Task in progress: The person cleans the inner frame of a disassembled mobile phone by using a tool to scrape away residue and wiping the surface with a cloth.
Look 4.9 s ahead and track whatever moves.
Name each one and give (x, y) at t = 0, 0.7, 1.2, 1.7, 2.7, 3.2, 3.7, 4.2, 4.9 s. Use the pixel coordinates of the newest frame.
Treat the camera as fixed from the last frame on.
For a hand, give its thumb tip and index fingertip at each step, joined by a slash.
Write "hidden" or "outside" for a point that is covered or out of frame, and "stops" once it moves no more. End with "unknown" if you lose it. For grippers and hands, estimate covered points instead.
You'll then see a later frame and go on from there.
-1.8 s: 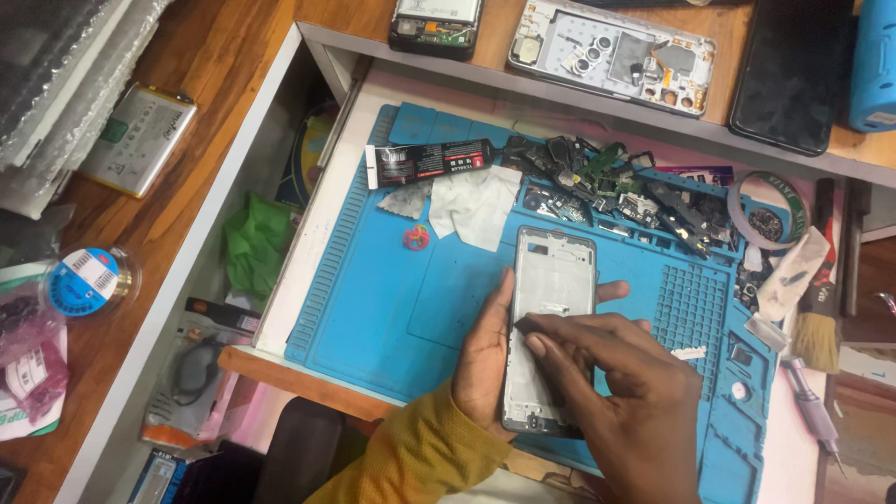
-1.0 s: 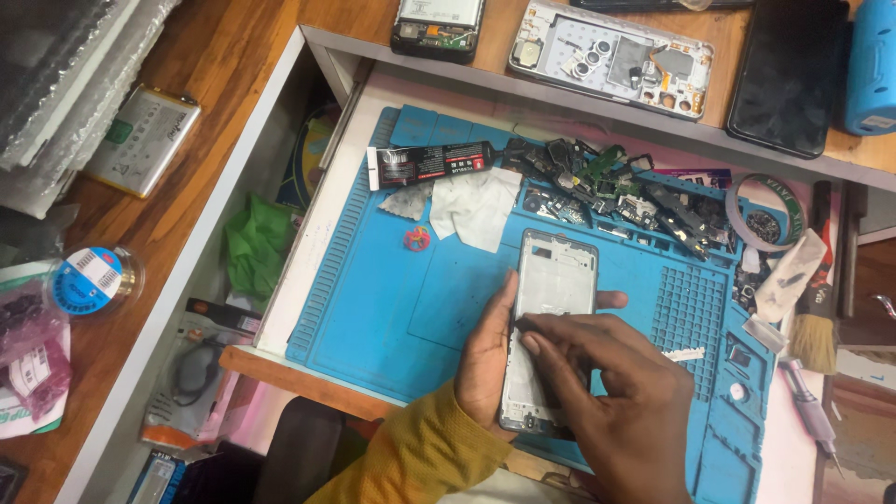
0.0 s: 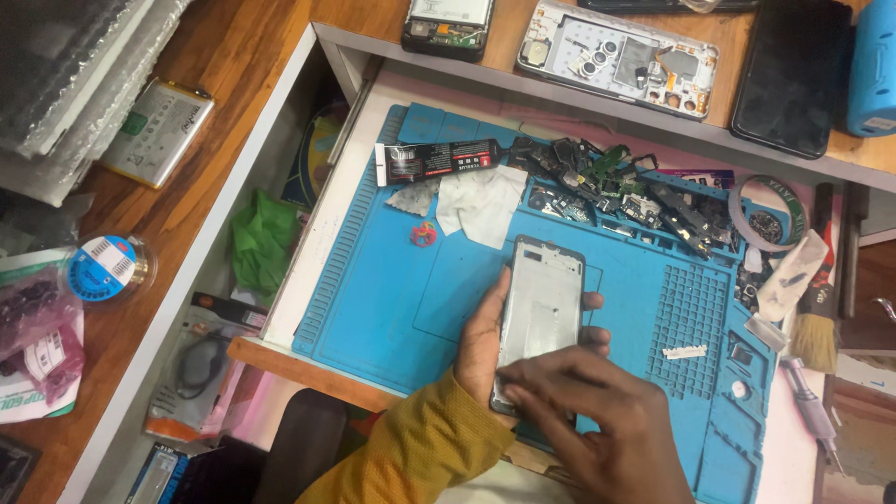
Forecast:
silver phone inner frame with black rim: (539, 329) (538, 329) (555, 341) (556, 343) (551, 342) (559, 350) stops
small metal scraper blade: (503, 385) (500, 404) (540, 309) (537, 312) (504, 405) hidden hidden hidden hidden
left hand: (500, 266)/(577, 275) (501, 267)/(567, 272) (526, 281)/(570, 283) (525, 282)/(571, 286) (521, 273)/(592, 286) (531, 278)/(605, 294) stops
right hand: (521, 398)/(510, 376) (526, 418)/(507, 395) (550, 332)/(555, 304) (549, 331)/(553, 303) (540, 414)/(512, 395) (545, 404)/(518, 395) stops

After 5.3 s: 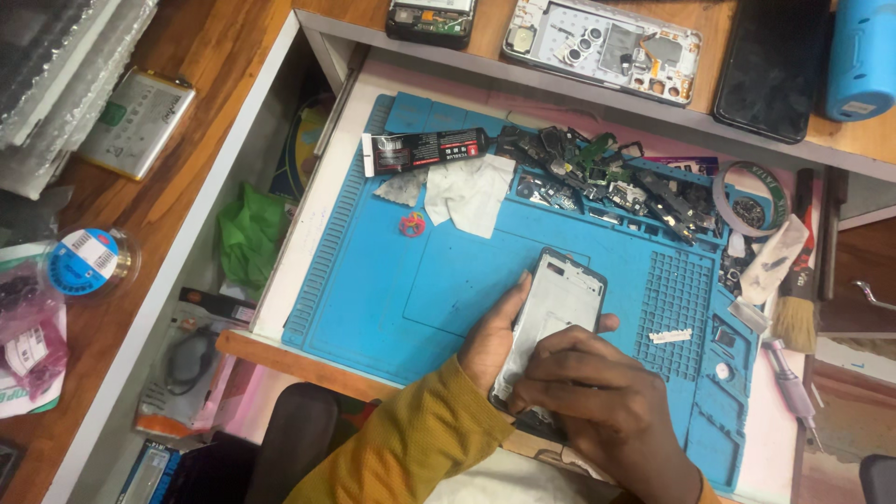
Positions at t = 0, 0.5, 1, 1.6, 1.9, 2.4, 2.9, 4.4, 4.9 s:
silver phone inner frame with black rim: (547, 344) (546, 343) (528, 321) (527, 317) (527, 317) (532, 322) (540, 332) (540, 329) (542, 337)
red-handled paintbrush: (801, 263) (801, 263) (801, 263) (801, 263) (801, 263) (800, 270) (821, 346) (671, 415) (653, 328)
small metal scraper blade: hidden hidden (719, 313) (693, 315) (679, 315) stops
left hand: (519, 270)/(589, 280) (525, 274)/(590, 289) (498, 258)/(570, 265) (489, 259)/(560, 251) (490, 260)/(562, 248) (487, 259)/(573, 247) (496, 256)/(592, 255) (511, 272)/(600, 301) (503, 270)/(591, 273)
right hand: (539, 394)/(520, 384) (570, 391)/(544, 384) (728, 309)/(712, 306) (666, 316)/(677, 288) (824, 301)/(886, 276) (798, 304)/(820, 292) (752, 395)/(751, 344) (582, 338)/(564, 341) (608, 307)/(589, 277)

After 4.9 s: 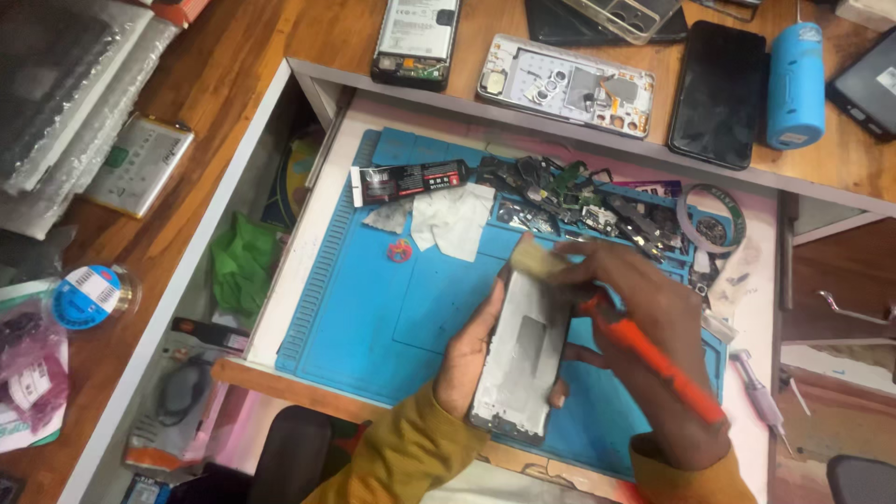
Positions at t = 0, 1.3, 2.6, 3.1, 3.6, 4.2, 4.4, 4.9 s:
silver phone inner frame with black rim: (525, 347) (526, 348) (545, 366) (543, 358) (546, 357) (541, 350) (549, 346) (524, 333)
red-handled paintbrush: (623, 333) (597, 439) (593, 439) (634, 392) (642, 377) (645, 361) (665, 366) (666, 343)
left hand: (487, 286)/(567, 286) (497, 292)/(523, 253) (508, 364)/(549, 284) (519, 352)/(531, 271) (531, 340)/(546, 263) (528, 327)/(533, 255) (538, 337)/(544, 264) (506, 316)/(492, 241)
right hand: (583, 316)/(564, 289) (539, 417)/(502, 376) (579, 372)/(567, 330) (592, 357)/(577, 300) (582, 324)/(567, 260) (599, 309)/(587, 266) (595, 292)/(600, 265) (561, 297)/(562, 275)

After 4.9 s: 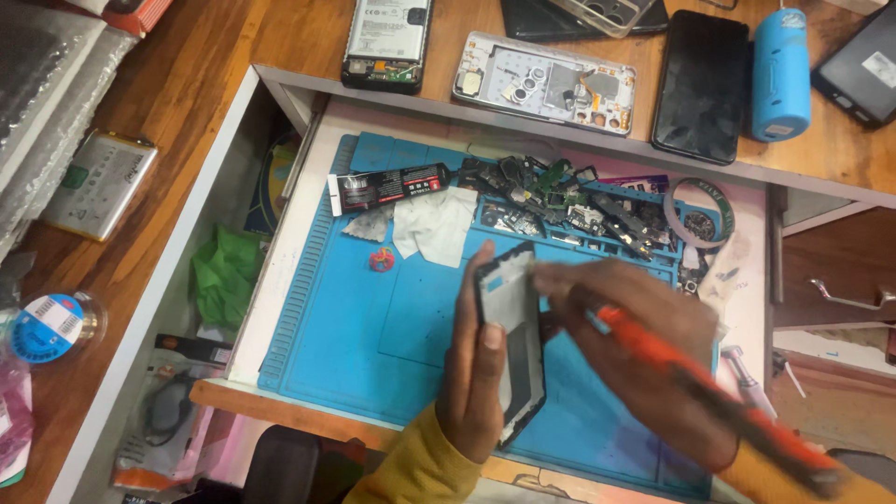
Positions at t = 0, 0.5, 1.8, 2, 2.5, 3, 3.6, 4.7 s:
silver phone inner frame with black rim: (511, 343) (479, 334) (457, 328) (466, 322) (461, 323) (466, 325) (458, 316) (468, 328)
red-handled paintbrush: (655, 353) (619, 410) (619, 457) (570, 480) (620, 449) (624, 452) (632, 408) (625, 406)
left hand: (492, 327)/(477, 249) (438, 298)/(442, 229) (398, 293)/(403, 236) (414, 291)/(414, 232) (407, 289)/(412, 236) (412, 284)/(416, 231) (399, 280)/(403, 224) (409, 292)/(417, 228)
right hand: (549, 304)/(549, 281) (549, 359)/(539, 342) (544, 418)/(524, 397) (532, 440)/(513, 418) (540, 425)/(519, 396) (542, 406)/(526, 394) (552, 381)/(531, 376) (573, 356)/(557, 333)

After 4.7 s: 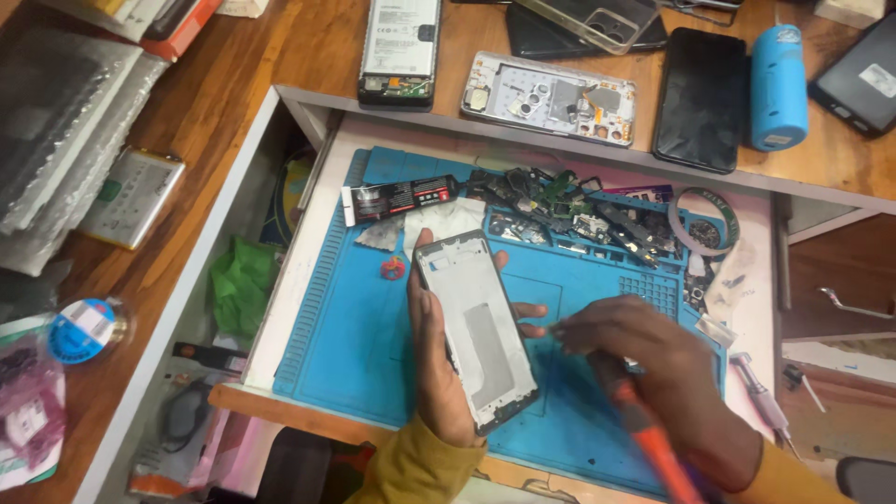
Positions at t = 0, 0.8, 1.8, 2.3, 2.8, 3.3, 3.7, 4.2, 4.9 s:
silver phone inner frame with black rim: (476, 332) (495, 338) (564, 392) (549, 357) (524, 356) (541, 367) (551, 395) (547, 388) (536, 375)
red-handled paintbrush: (630, 409) (609, 431) (627, 423) (668, 397) (737, 332) (716, 351) (643, 450) (604, 479) (706, 340)
left hand: (419, 296)/(426, 236) (453, 308)/(459, 250) (519, 321)/(549, 267) (518, 312)/(549, 259) (466, 301)/(507, 245) (497, 321)/(530, 258) (486, 327)/(564, 300) (466, 308)/(561, 286) (476, 297)/(543, 260)
right hand: (579, 359)/(563, 337) (536, 388)/(541, 377) (586, 358)/(572, 310) (616, 343)/(600, 288) (637, 295)/(640, 265) (622, 303)/(631, 272) (579, 399)/(559, 362) (550, 480)/(508, 435) (617, 332)/(610, 330)

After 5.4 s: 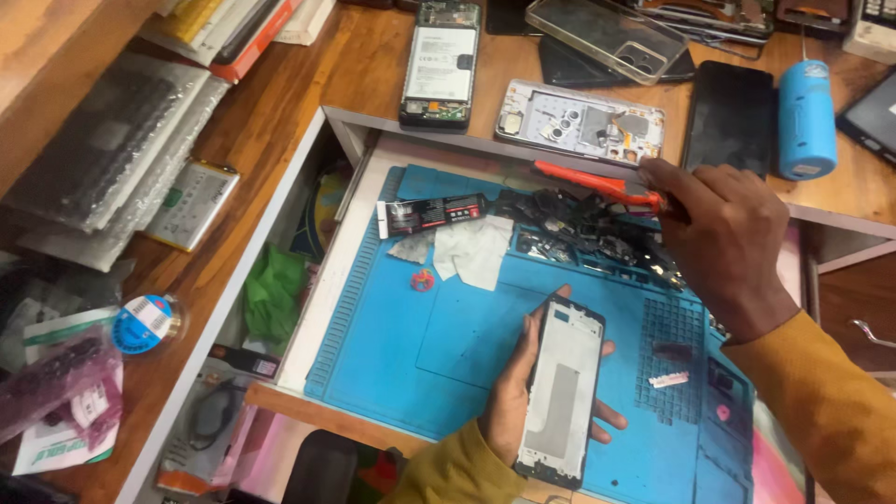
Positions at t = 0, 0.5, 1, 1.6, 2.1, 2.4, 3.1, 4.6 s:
silver phone inner frame with black rim: (561, 391) (559, 389) (556, 386) (570, 399) (627, 364) (615, 370) (598, 363) (569, 352)
red-handled paintbrush: (644, 199) (642, 201) (733, 318) (700, 359) (785, 345) (770, 334) (856, 359) (659, 457)
left hand: (517, 319)/(565, 290) (518, 318)/(567, 291) (511, 320)/(551, 286) (522, 334)/(560, 290) (508, 318)/(512, 351) (545, 337)/(581, 336) (541, 322)/(631, 335) (509, 328)/(564, 343)
right hand: (658, 191)/(646, 175) (659, 180)/(655, 169) (680, 268)/(667, 240) (620, 383)/(608, 393) (674, 360)/(666, 364) (667, 361)/(657, 369) (742, 295)/(720, 272) (577, 428)/(533, 382)

